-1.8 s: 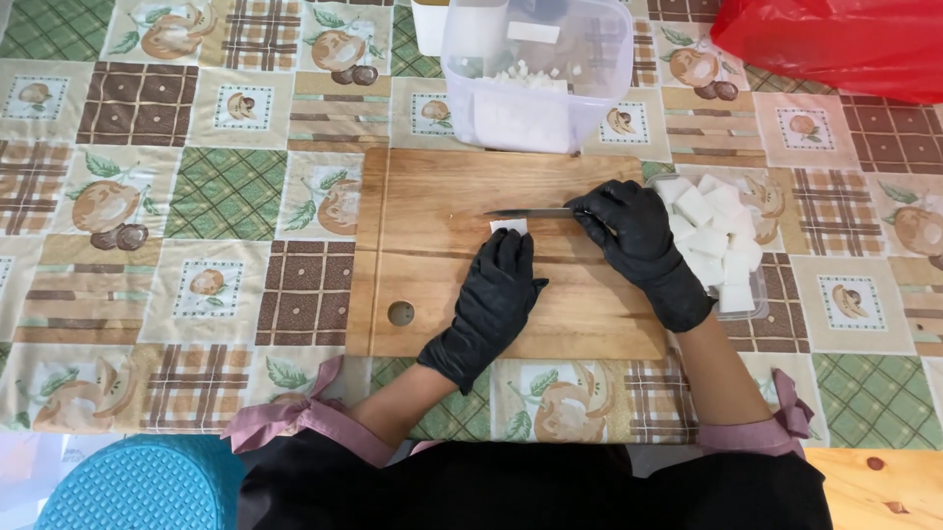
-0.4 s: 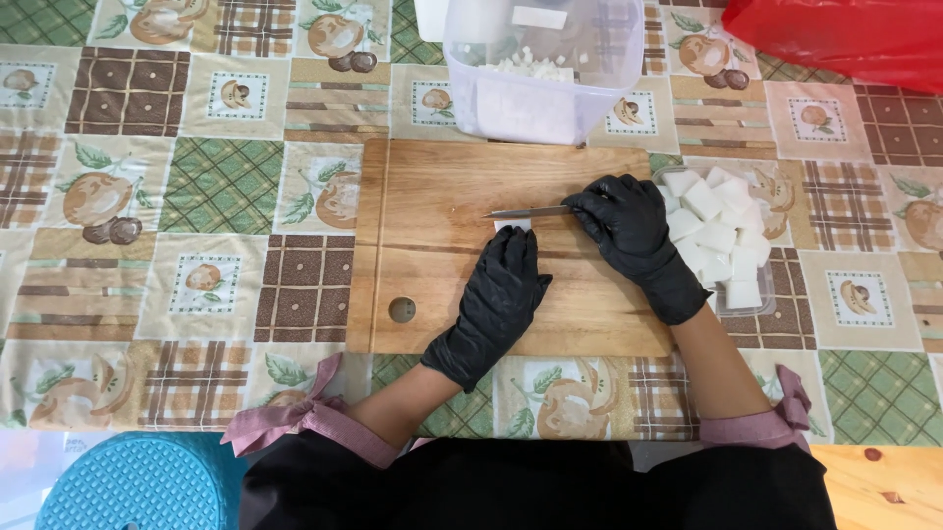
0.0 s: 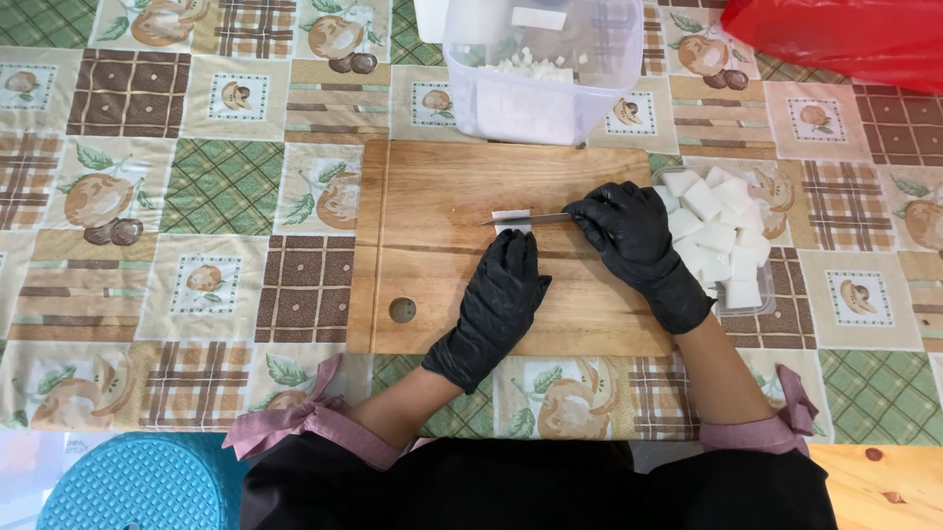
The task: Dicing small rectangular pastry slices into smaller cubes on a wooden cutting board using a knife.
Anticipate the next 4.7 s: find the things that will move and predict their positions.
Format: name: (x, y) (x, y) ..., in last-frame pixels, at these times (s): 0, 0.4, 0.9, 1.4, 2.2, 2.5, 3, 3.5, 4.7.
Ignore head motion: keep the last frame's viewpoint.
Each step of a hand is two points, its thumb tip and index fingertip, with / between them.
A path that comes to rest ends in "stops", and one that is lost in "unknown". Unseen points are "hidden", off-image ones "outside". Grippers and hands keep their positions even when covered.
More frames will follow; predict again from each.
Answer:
knife with metal handle: (560, 218) (546, 219) (552, 218) (556, 224) (553, 220) (569, 232) (594, 217) (535, 266) (530, 246)
left hand: (550, 279)/(536, 240) (548, 279)/(536, 240) (549, 278)/(535, 240) (548, 280)/(535, 242) (535, 264)/(532, 229) (477, 217)/(480, 185) (497, 231)/(493, 193) (514, 237)/(511, 205) (517, 237)/(510, 208)
right hand: (582, 217)/(567, 206) (568, 217)/(554, 208) (575, 218)/(563, 207) (582, 223)/(568, 213) (575, 219)/(567, 210) (590, 226)/(585, 221) (608, 245)/(610, 221) (538, 301)/(539, 263) (524, 282)/(530, 247)

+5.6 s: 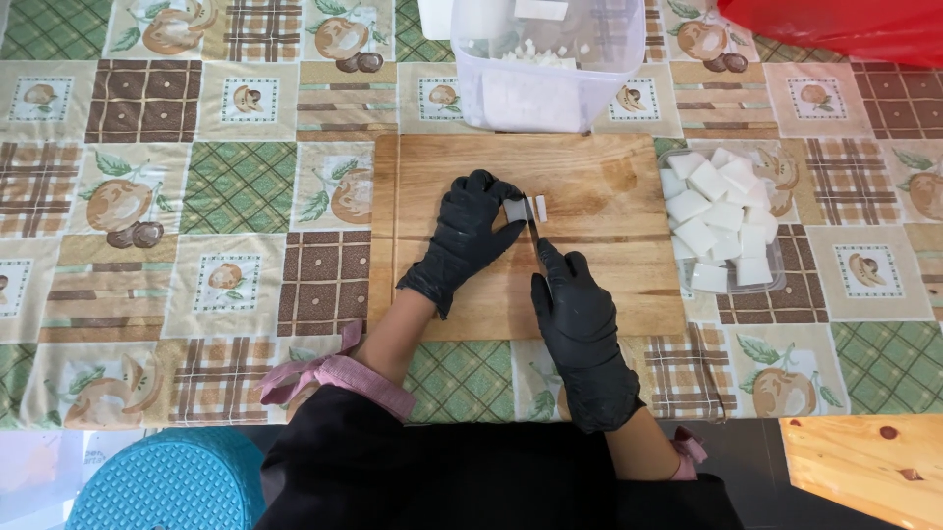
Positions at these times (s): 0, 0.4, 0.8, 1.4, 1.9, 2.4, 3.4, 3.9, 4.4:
knife with metal handle: (536, 240) (534, 237) (534, 238) (532, 239) (527, 240) (528, 239) (544, 275) (558, 272) (558, 272)
right hand: (535, 280)/(537, 246) (534, 279)/(535, 243) (537, 279)/(538, 244) (533, 279)/(535, 244) (529, 279)/(529, 244) (530, 279)/(529, 244) (558, 270)/(539, 256) (542, 220)/(540, 182) (532, 222)/(528, 188)

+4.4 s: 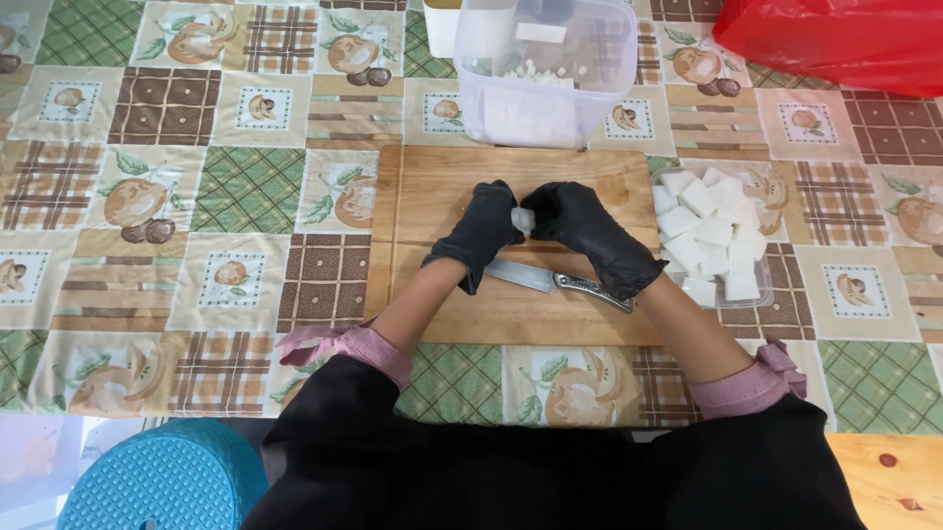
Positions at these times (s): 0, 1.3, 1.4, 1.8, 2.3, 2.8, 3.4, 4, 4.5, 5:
white rectangular pastry slice: (523, 219) (562, 42) hidden hidden hidden hidden hidden hidden hidden hidden
left hand: (526, 237)/(507, 204) (559, 61)/(551, 23) (556, 44)/(546, 10) (543, 21)/(535, 29) (527, 19)/(525, 9) (482, 156)/(486, 144) (490, 171)/(489, 163) (528, 48)/(519, 34) (492, 20)/outside (479, 141)/(477, 118)
right hand: (528, 233)/(525, 201) (567, 65)/(572, 35) (570, 52)/(577, 36) (578, 65)/(562, 57) (541, 157)/(525, 154) (485, 257)/(481, 250) (514, 237)/(504, 220) (522, 230)/(509, 224) (522, 232)/(514, 224) (530, 232)/(519, 224)

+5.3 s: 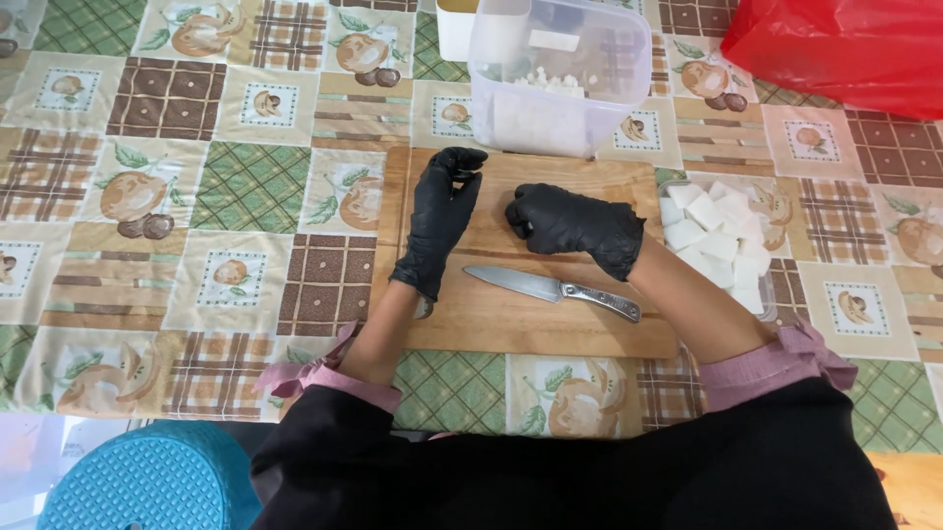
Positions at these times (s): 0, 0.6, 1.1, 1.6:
left hand: (475, 172)/(477, 153) (525, 216)/(531, 200) (538, 225)/(548, 225) (540, 193)/(555, 188)
right hand: (532, 242)/(528, 237) (582, 127)/(573, 120) (608, 71)/(585, 62) (710, 157)/(709, 134)

